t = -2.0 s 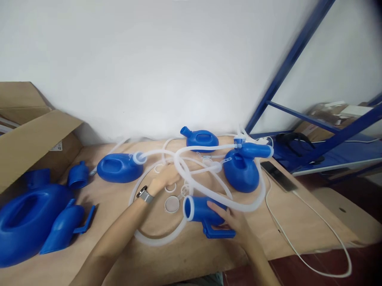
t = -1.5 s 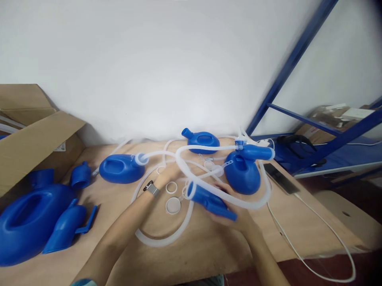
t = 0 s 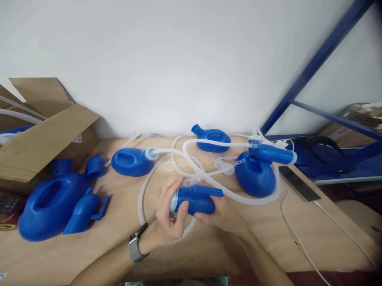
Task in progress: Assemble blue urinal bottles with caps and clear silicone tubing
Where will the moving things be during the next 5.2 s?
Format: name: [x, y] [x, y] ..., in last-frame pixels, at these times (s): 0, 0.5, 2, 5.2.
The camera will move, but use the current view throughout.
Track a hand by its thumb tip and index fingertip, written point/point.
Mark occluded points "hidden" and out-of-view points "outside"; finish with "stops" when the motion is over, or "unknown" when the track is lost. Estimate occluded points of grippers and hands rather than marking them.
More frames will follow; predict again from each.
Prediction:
long blue urinal receiver with handle: [195, 200] [194, 192] [194, 194] hidden
blue urinal bottle with white hose cap: [132, 162] [132, 162] [132, 162] [115, 174]
clear corrugated tube: [141, 208] [141, 208] [141, 208] [138, 247]
translucent lid with tether ring: [174, 200] [175, 188] hidden hidden
left hand: [184, 202]/[183, 179] [191, 186]/[190, 174] [195, 187]/[198, 192] unknown
right hand: [192, 214]/[188, 184] [191, 205]/[191, 171] [199, 191]/[197, 181] [121, 183]/[117, 175]

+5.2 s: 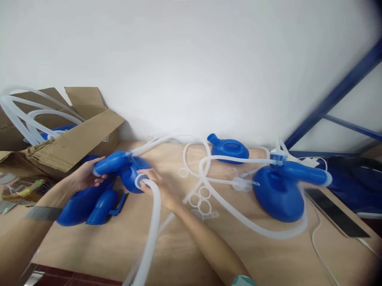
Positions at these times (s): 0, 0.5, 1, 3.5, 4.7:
long blue urinal receiver with handle: hidden [107, 167] hidden [151, 135] [151, 135]
blue urinal bottle with white hose cap: [134, 174] [136, 175] [140, 172] [157, 151] [157, 151]
clear corrugated tube: [149, 250] [127, 250] [108, 251] [99, 213] [99, 213]
blue urinal bottle with angled neck: [230, 150] [230, 150] [230, 150] [231, 150] [216, 168]
small white ring: [183, 172] [183, 172] [183, 172] hidden [195, 156]
right hand: [139, 183]/[137, 175] [141, 181]/[138, 175] [141, 186]/[136, 179] [213, 162]/[214, 154] [205, 164]/[207, 156]

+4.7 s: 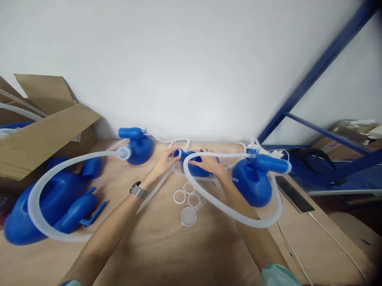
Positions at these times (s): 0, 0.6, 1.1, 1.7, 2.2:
left hand: [181, 155]/[179, 147] [178, 164]/[179, 155] [177, 140]/[183, 149] [183, 144]/[187, 150] [190, 154]/[193, 155]
right hand: [189, 160]/[191, 152] [187, 166]/[187, 155] stops

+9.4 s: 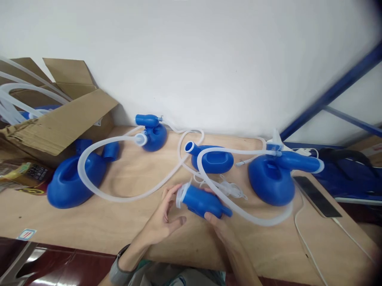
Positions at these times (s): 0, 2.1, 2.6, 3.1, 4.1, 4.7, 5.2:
short blue urinal receiver with handle: [203, 203] [192, 240] [205, 215] [186, 188] [182, 198] [182, 195] [187, 188]
round translucent lid with tether ring: [180, 196] hidden hidden hidden [168, 193] [167, 195] hidden
left hand: [185, 215]/[183, 186] [183, 264]/[204, 219] [202, 250]/[209, 230] [190, 183]/[185, 187] [181, 173]/[177, 181] [184, 177]/[185, 180] [185, 172]/[180, 181]
right hand: [206, 212]/[204, 191] [194, 209]/[188, 220] unknown

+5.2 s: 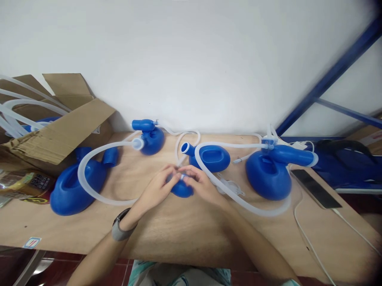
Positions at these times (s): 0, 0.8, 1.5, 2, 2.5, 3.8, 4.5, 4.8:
short blue urinal receiver with handle: [182, 188] [189, 185] [203, 204] [207, 197] stops
clear connector cap with strap: hidden hidden [223, 184] [200, 175] [169, 147] [189, 156] hidden hidden
left hand: [180, 172]/[176, 181] [184, 179]/[188, 177] [198, 197]/[198, 190] [198, 181]/[201, 168] [166, 149]/[166, 141] [181, 159]/[193, 156] [187, 141]/[192, 156] [188, 139]/[190, 156]
right hand: [182, 176]/[178, 171] [188, 183]/[190, 177] [228, 187]/[225, 179] [199, 176]/[196, 165] [211, 155]/[211, 143] [211, 167]/[210, 149] [206, 174]/[205, 154] [205, 174]/[205, 154]

